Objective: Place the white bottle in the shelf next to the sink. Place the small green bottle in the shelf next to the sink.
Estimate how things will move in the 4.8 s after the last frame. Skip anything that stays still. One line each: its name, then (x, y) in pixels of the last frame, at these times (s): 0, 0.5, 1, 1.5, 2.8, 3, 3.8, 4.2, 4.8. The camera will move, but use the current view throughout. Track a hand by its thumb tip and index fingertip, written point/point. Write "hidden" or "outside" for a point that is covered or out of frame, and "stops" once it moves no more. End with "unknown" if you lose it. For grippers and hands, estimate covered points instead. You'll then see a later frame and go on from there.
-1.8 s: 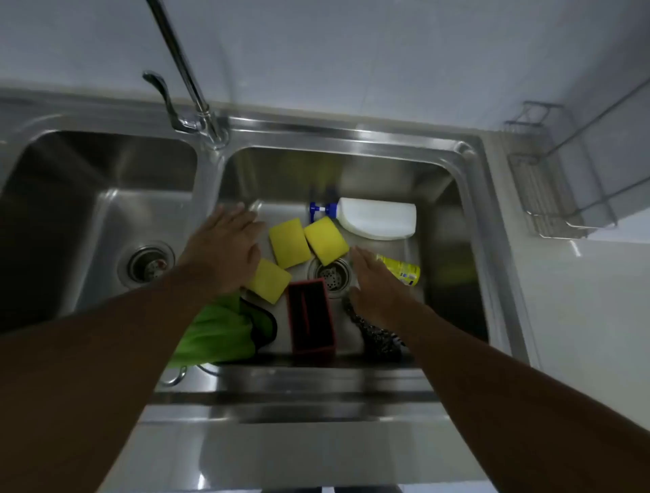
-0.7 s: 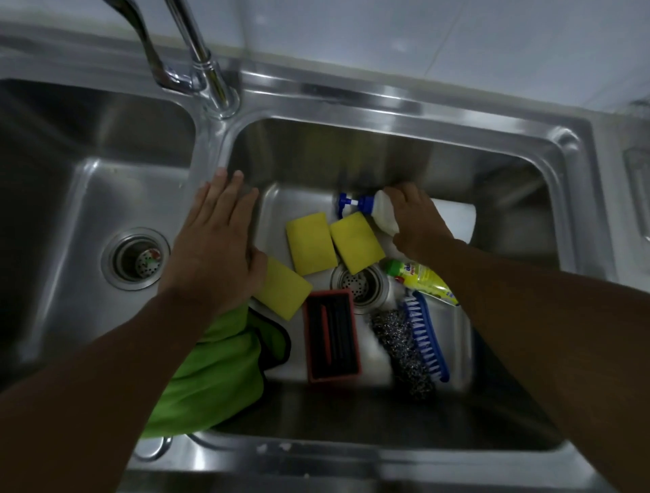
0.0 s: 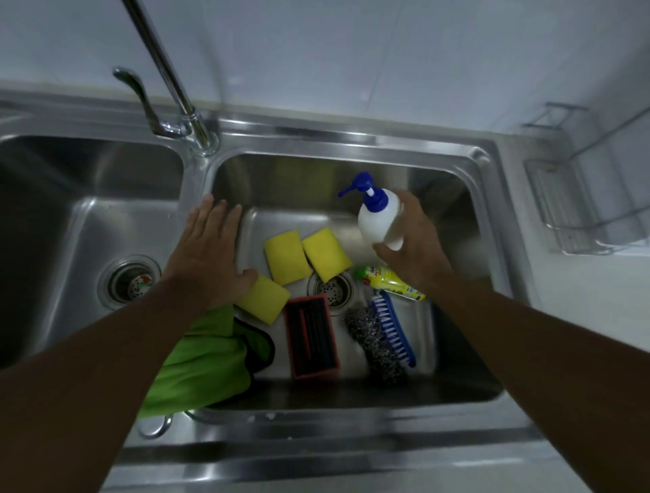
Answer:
white pump bottle: (380, 217) (529, 157) outside outside outside stops
left hand: (252, 275)/(233, 208) (422, 220)/(413, 160) outside outside outside outside (291, 245)/(278, 210) (230, 267)/(216, 226) (225, 263)/(215, 216)
right hand: (376, 247)/(392, 195) (553, 177)/outside unknown

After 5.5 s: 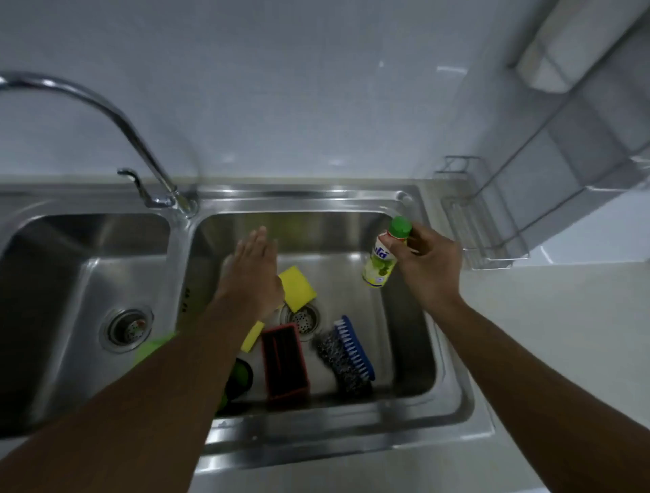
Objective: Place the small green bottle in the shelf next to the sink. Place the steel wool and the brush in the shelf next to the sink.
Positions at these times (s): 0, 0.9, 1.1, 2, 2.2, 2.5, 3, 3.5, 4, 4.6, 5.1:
small green-capped dish soap bottle: (385, 254) (600, 38) (583, 45) (574, 56) stops
steel wool scrubber: (338, 362) (338, 362) (338, 362) (338, 362) (338, 362) (338, 362) (333, 348) (337, 311) (375, 224) (570, 96) (594, 95)
blue scrub brush: (355, 348) (355, 348) (355, 348) (355, 348) (355, 348) (355, 348) (352, 346) (379, 317) (482, 222) (642, 95) (638, 132)
left hand: (276, 269)/(275, 231) (624, 119)/(588, 78) (618, 120)/(584, 78) (353, 239)/(333, 206) (318, 288)/(302, 257) (324, 351)/(317, 339) (344, 367)/(330, 344) (339, 307)/(329, 296) (395, 210)/(363, 187) (618, 63)/(564, 77) outside/(580, 70)
right hand: (389, 232)/(396, 220) outside (644, 6)/outside (410, 201)/(417, 168) (360, 271)/(361, 245) (350, 348)/(349, 315) (344, 355)/(348, 349) (370, 318)/(370, 314) (488, 209)/(482, 200) (647, 105)/outside (645, 124)/(628, 130)

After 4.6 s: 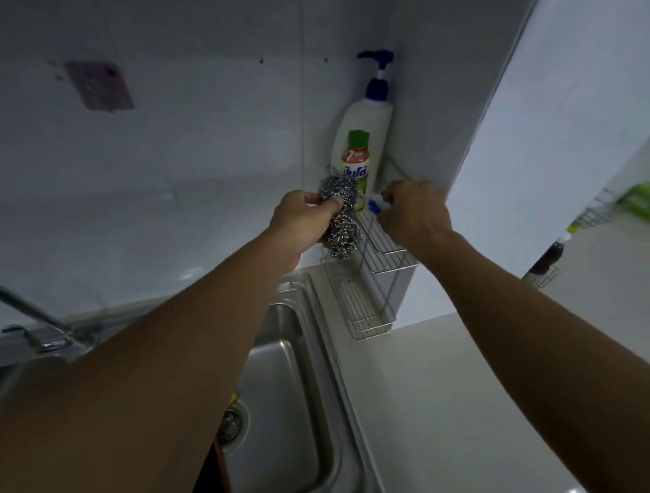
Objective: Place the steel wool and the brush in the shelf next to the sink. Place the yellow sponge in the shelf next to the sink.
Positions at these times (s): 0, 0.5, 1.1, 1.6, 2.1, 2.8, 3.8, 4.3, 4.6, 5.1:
steel wool scrubber: (340, 213) (359, 209) (380, 226) (377, 231) stops
blue scrub brush: (380, 207) (393, 229) (396, 224) (385, 216) (400, 230) stops
yellow sponge: (137, 457) (137, 457) (137, 457) (137, 457) (137, 457) (137, 457) (134, 430) (124, 431) (108, 440) (42, 436)
yellow sponge: (217, 396) (217, 396) (217, 396) (217, 396) (217, 396) (217, 396) (216, 393) (178, 407) (167, 411) (92, 420)
left hand: (343, 198)/(329, 204) (362, 189)/(339, 197) (389, 214)/(370, 182) (371, 233)/(364, 204) (183, 321)/(189, 300) (145, 462)/(150, 431) (153, 419)/(146, 412) (149, 417)/(144, 404) (125, 397)/(143, 396) (59, 411)/(56, 402)
right hand: (387, 212)/(391, 199) (396, 222)/(395, 224) (415, 225)/(394, 217) (392, 234)/(377, 207) (259, 313)/(244, 273) (208, 429)/(200, 398) (209, 424)/(215, 398) (162, 433)/(179, 408) (148, 442)/(166, 412) (173, 422)/(170, 400)

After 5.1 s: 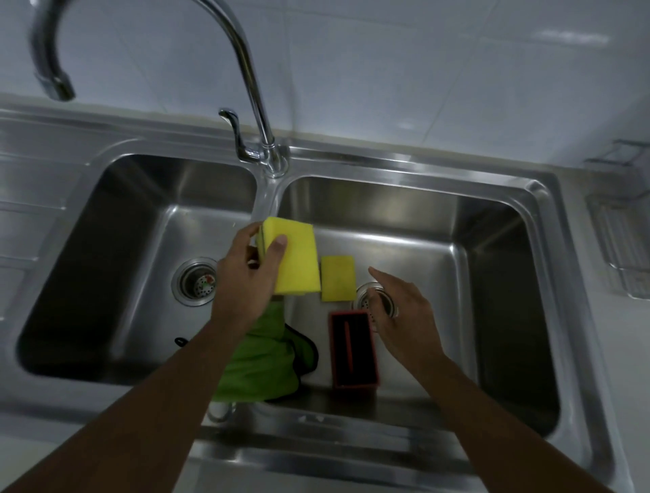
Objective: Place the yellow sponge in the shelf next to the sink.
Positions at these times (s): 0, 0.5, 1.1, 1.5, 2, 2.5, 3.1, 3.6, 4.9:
yellow sponge: (281, 260) (282, 266) (284, 267) (286, 266) (275, 261) (350, 254) (620, 224) (643, 220) (632, 188)
yellow sponge: (338, 278) (338, 278) (336, 272) (322, 223) (296, 254) (382, 250) outside outside outside
yellow sponge: (291, 255) (284, 260) (287, 261) (289, 260) (283, 258) (359, 252) (642, 224) outside (643, 176)
left hand: (279, 235)/(267, 222) (260, 243)/(263, 237) (260, 243)/(263, 237) (260, 242)/(263, 236) (262, 239)/(271, 229) (350, 231)/(362, 217) (573, 233)/(568, 196) (636, 259)/outside (535, 257)/(540, 209)
right hand: (375, 295)/(373, 268) (332, 305)/(343, 281) (329, 292)/(342, 274) (311, 255)/(335, 225) (272, 286)/(297, 247) (358, 283)/(396, 253) (647, 260)/outside outside (644, 244)/outside

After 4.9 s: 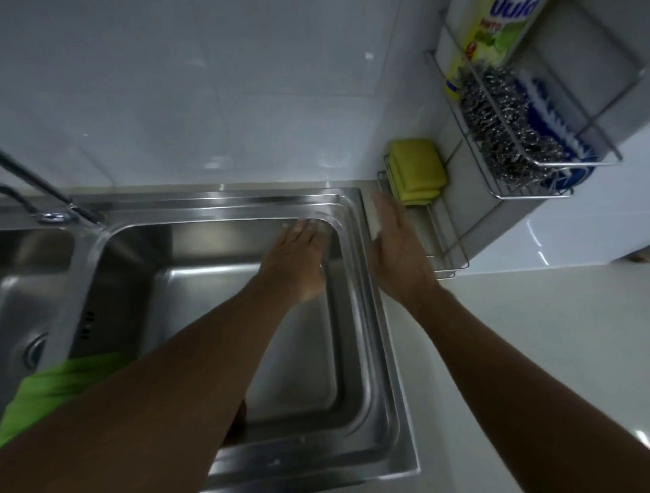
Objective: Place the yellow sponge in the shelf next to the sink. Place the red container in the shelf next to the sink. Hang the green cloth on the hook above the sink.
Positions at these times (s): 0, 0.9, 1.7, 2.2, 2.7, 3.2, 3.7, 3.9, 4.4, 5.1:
red rectangular container: (238, 422) (238, 422) (213, 379) (271, 300) (422, 240) stops
left hand: (312, 266)/(315, 224) (78, 382)/(79, 338) (90, 397)/(79, 336) (200, 312)/(195, 266) (382, 260)/(390, 212) (398, 267)/(404, 214) (387, 273)/(386, 224) (366, 270)/(356, 232) (159, 330)/(147, 292) (6, 432)/(12, 393)
right hand: (375, 241)/(372, 198) (197, 388)/(197, 344) (202, 376)/(196, 347) (280, 293)/(278, 259) (443, 220)/(429, 217) (433, 211)/(422, 209) (412, 238)/(418, 218) (400, 235)/(399, 215) (185, 317)/(191, 292) (24, 420)/(44, 373)

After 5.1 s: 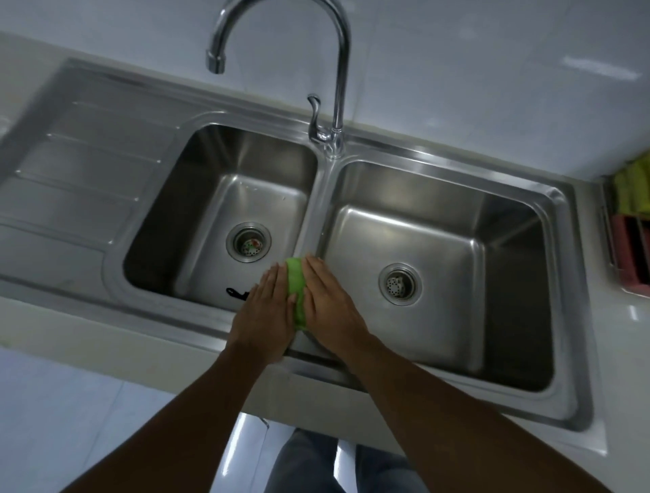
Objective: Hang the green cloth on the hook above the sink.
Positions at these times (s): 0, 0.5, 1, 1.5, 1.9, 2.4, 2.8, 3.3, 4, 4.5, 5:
green cloth: (296, 293) (307, 300) (379, 267) (440, 269) (453, 271) (475, 275) (493, 275) (470, 276) (486, 222) (519, 95) (500, 97)
left hand: (293, 293)/(281, 266) (296, 296)/(300, 265) (386, 245)/(407, 241) (451, 208)/(447, 226) (453, 204)/(468, 258) (501, 202)/(485, 203) (541, 217)/(548, 201) (554, 158)/(547, 178) (590, 24)/(590, 35) outside outside
right hand: (302, 289)/(308, 259) (310, 283)/(314, 278) (411, 273)/(419, 269) (511, 244)/(485, 231) (516, 233)/(511, 222) (565, 245)/(575, 212) (564, 255)/(564, 224) (581, 173)/(579, 157) (621, 29)/(607, 36) outside outside

